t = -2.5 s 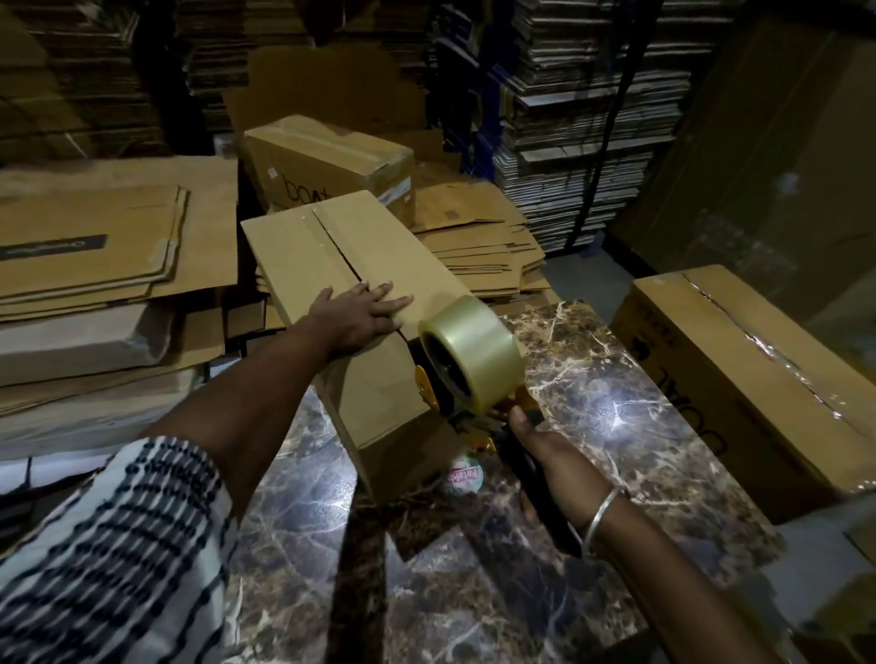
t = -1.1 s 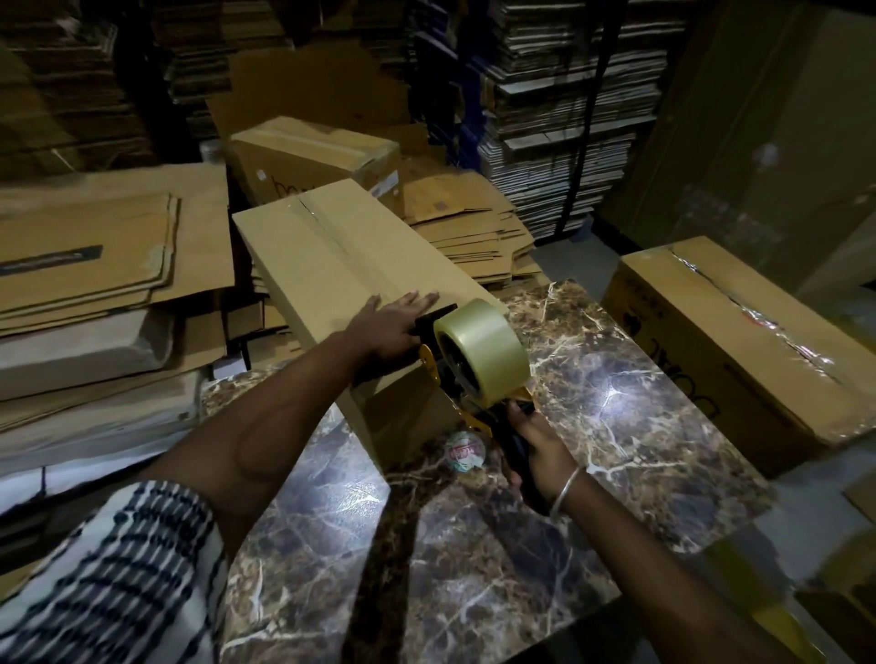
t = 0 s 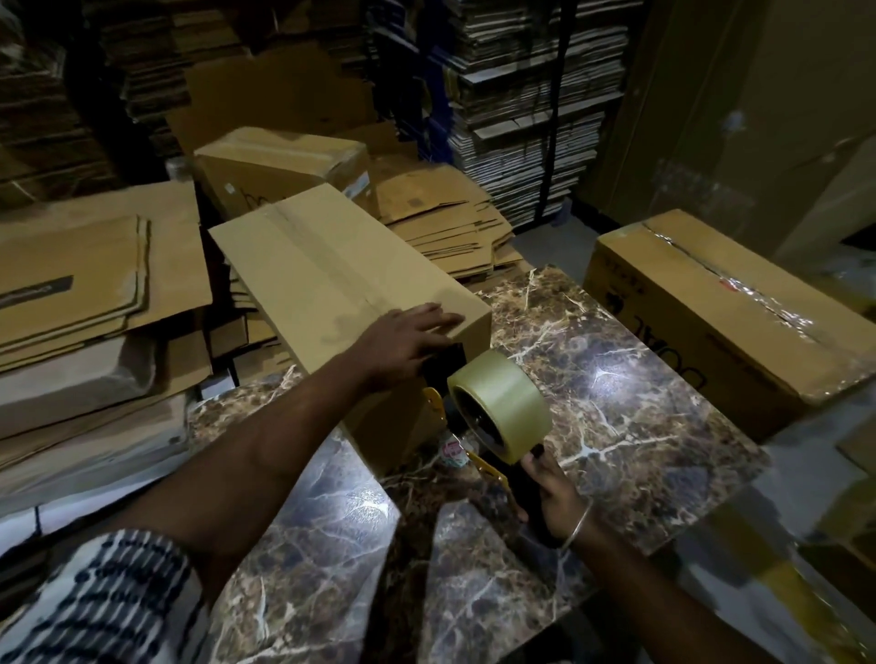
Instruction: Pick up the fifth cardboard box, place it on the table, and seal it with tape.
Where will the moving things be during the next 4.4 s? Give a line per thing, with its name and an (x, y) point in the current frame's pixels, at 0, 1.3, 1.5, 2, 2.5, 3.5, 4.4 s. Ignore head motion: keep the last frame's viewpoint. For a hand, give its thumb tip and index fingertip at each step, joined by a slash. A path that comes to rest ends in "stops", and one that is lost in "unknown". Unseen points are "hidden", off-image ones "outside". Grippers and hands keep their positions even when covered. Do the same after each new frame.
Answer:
plain brown cardboard box: (353, 304) (358, 296) (360, 293) (366, 291) (374, 288) (387, 297) (394, 380)
yellow and black tape dispenser with clear tape roll: (493, 431) (493, 426) (492, 426) (547, 415) (578, 397) (563, 330) (412, 320)
left hand: (444, 350)/(460, 338) (430, 365)/(454, 368) (432, 370)/(449, 374) (456, 371)/(455, 366) (457, 352)/(457, 347) (455, 362)/(461, 298) (403, 495)/(393, 438)
right hand: (514, 461)/(504, 462) (514, 462)/(509, 467) (513, 453)/(499, 448) (559, 432)/(548, 468) (594, 419)/(571, 448) (585, 352)/(535, 361) (430, 324)/(418, 392)

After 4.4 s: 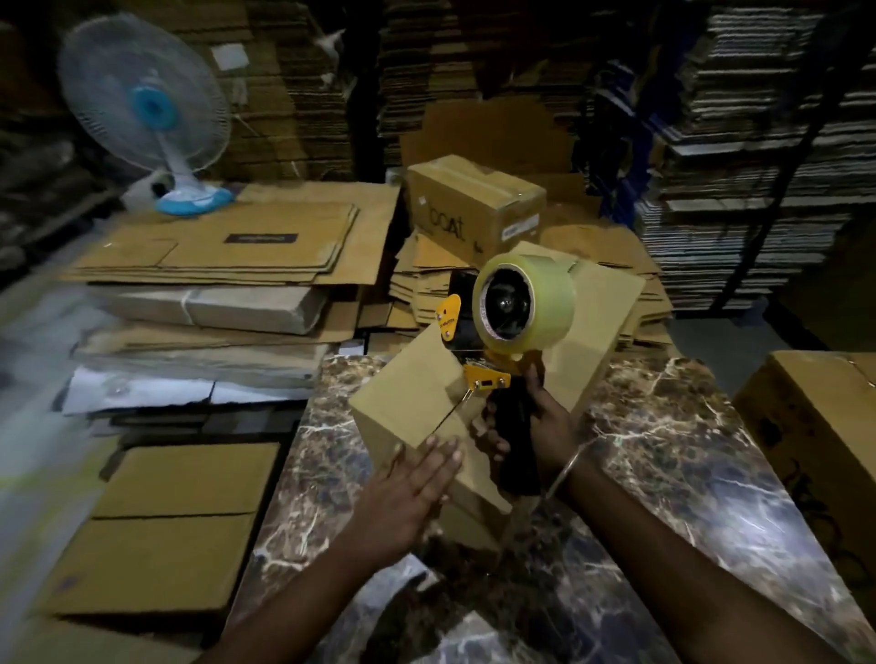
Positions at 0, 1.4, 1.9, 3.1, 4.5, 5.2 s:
plain brown cardboard box: (472, 390) (613, 391) (610, 391) (602, 399) stops
yellow and black tape dispenser with clear tape roll: (509, 349) (467, 353) (470, 354) (467, 353) (452, 370) (429, 367)
left hand: (446, 498)/(457, 443) (462, 435)/(429, 400) (432, 422)/(467, 424) (425, 363)/(424, 374) (418, 357)/(416, 363) (401, 334)/(402, 343)
right hand: (523, 359)/(490, 412) (489, 363)/(456, 414) (492, 364)/(457, 413) (480, 369)/(456, 419) (479, 380)/(451, 434) (436, 374)/(428, 427)

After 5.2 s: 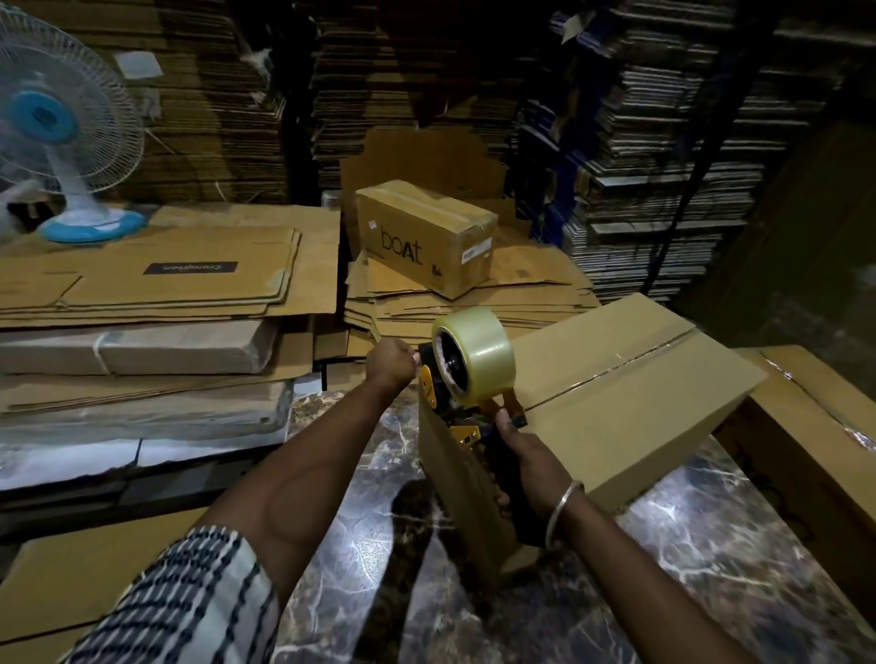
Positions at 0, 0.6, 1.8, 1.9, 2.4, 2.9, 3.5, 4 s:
plain brown cardboard box: (591, 411) (591, 411) (591, 409) (590, 408) (589, 396) (584, 382) (587, 382) (584, 371)
yellow and black tape dispenser with clear tape roll: (474, 400) (472, 397) (509, 443) (509, 442) (507, 414) (514, 404) (535, 424) (555, 442)
left hand: (406, 365)/(413, 375) (423, 371)/(420, 373) (439, 364)/(438, 363) (442, 366)/(443, 364) (450, 394)/(464, 365) (454, 369)/(467, 354) (477, 400)/(488, 383) (484, 395)/(498, 379)
right hand: (494, 407)/(473, 463) (488, 401)/(472, 454) (542, 457)/(535, 525) (543, 457)/(535, 523) (533, 422)/(517, 478) (543, 414)/(523, 451) (564, 434)/(550, 486) (589, 457)/(571, 522)

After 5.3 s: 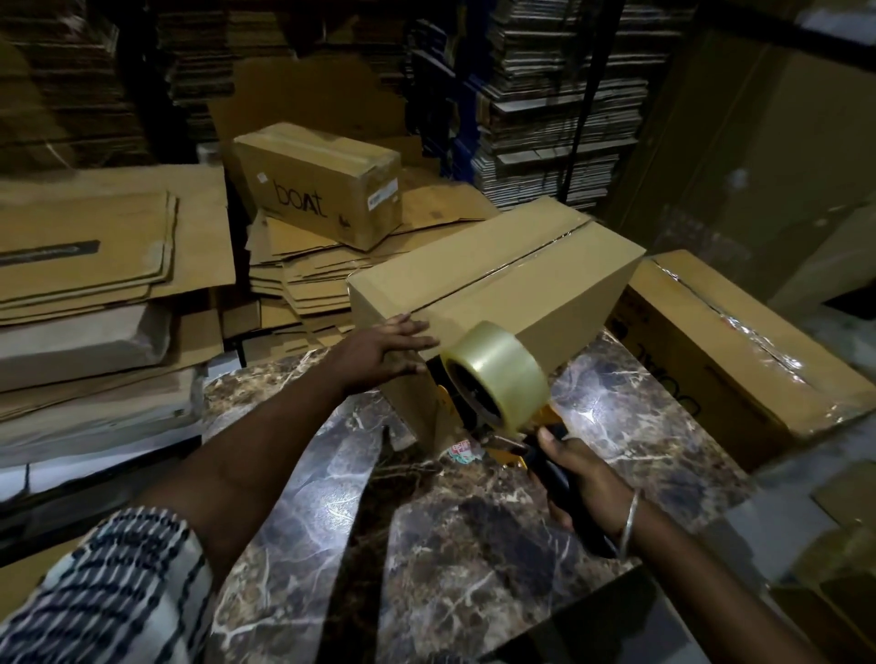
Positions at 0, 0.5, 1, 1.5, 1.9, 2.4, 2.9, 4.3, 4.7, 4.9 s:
plain brown cardboard box: (493, 301) (492, 298) (496, 294) (502, 292) (505, 290) (505, 291) (507, 292) (463, 345) (464, 365) (448, 363)
yellow and black tape dispenser with clear tape roll: (500, 408) (489, 410) (500, 423) (496, 430) (511, 437) (503, 419) (543, 419) (512, 329) (406, 296) (394, 293)
left hand: (427, 365)/(440, 336) (429, 366)/(440, 333) (426, 352)/(446, 328) (443, 361)/(450, 336) (459, 362)/(474, 359) (459, 361)/(473, 362) (464, 373)/(459, 368) (397, 413)/(433, 370) (338, 441)/(364, 400) (311, 410)/(282, 366)
right hand: (532, 429)/(534, 481) (516, 432)/(511, 471) (519, 446)/(511, 465) (524, 455)/(510, 477) (545, 474)/(515, 462) (534, 457)/(521, 477) (560, 433)/(549, 482) (536, 356)/(495, 373) (417, 315)/(400, 362) (407, 309)/(383, 363)

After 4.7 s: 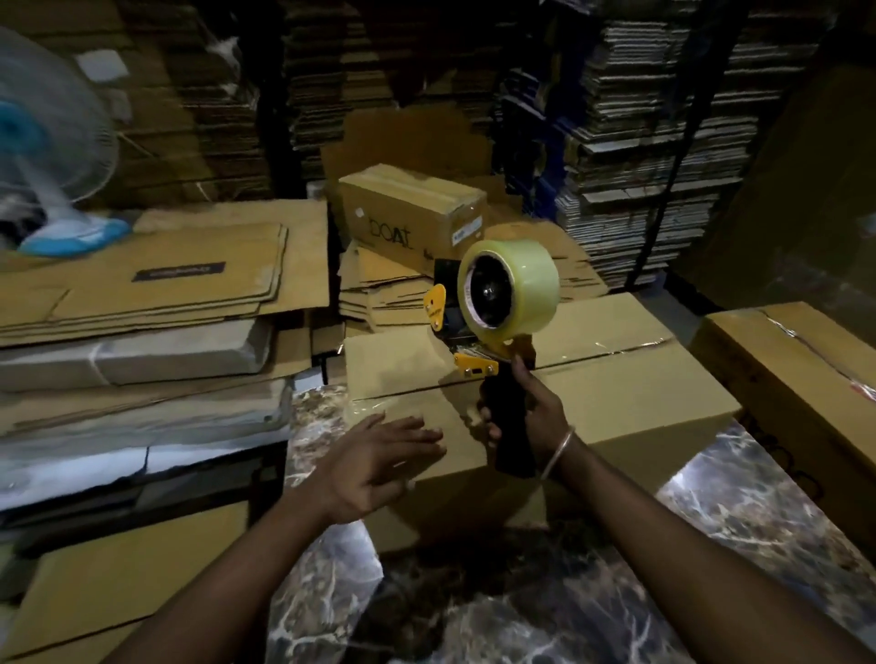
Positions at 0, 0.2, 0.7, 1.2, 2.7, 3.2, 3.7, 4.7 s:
plain brown cardboard box: (547, 411) (519, 406) (522, 405) (531, 398) (520, 404) (583, 393) (632, 381) (632, 381)
yellow and black tape dispenser with clear tape roll: (495, 337) (483, 333) (488, 336) (489, 333) (536, 319) (637, 313) (658, 312) (686, 301)
left hand: (417, 471)/(445, 434) (395, 438)/(372, 391) (360, 378)/(342, 361) (361, 342)/(348, 343) (460, 355)/(447, 327) (535, 346)/(515, 318) (561, 305)/(603, 331) (614, 322)/(633, 329)
right hand: (505, 356)/(484, 401) (495, 350)/(466, 399) (499, 349)/(471, 397) (496, 350)/(470, 398) (556, 336)/(524, 384) (657, 326)/(639, 379) (683, 322)/(664, 376) (718, 314)/(666, 366)

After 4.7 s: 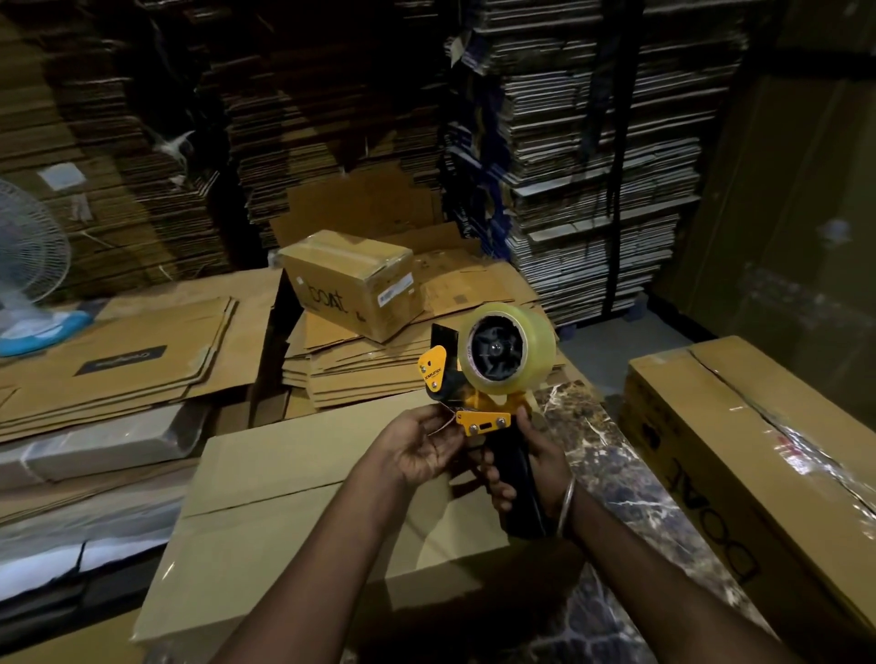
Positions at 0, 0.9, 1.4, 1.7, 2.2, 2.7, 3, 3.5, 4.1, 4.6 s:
yellow and black tape dispenser with clear tape roll: (493, 392) (515, 384) (513, 386) (512, 385) (519, 385) (522, 384) (545, 392) (575, 402) (577, 394) (573, 393)
left hand: (447, 410)/(463, 417) (473, 403)/(482, 404) (465, 403)/(470, 412) (450, 403)/(451, 410) (442, 397)/(460, 418) (458, 407)/(466, 410) (478, 401)/(485, 405) (497, 362)/(498, 367) (512, 356)/(508, 361) (504, 350)/(496, 368)
right hand: (515, 408)/(483, 463) (536, 399)/(495, 446) (533, 397)/(495, 447) (532, 405)/(491, 450) (537, 404)/(497, 447) (538, 396)/(499, 451) (568, 407)/(531, 461) (596, 415)/(568, 474) (591, 402)/(562, 458) (589, 400)/(563, 457)

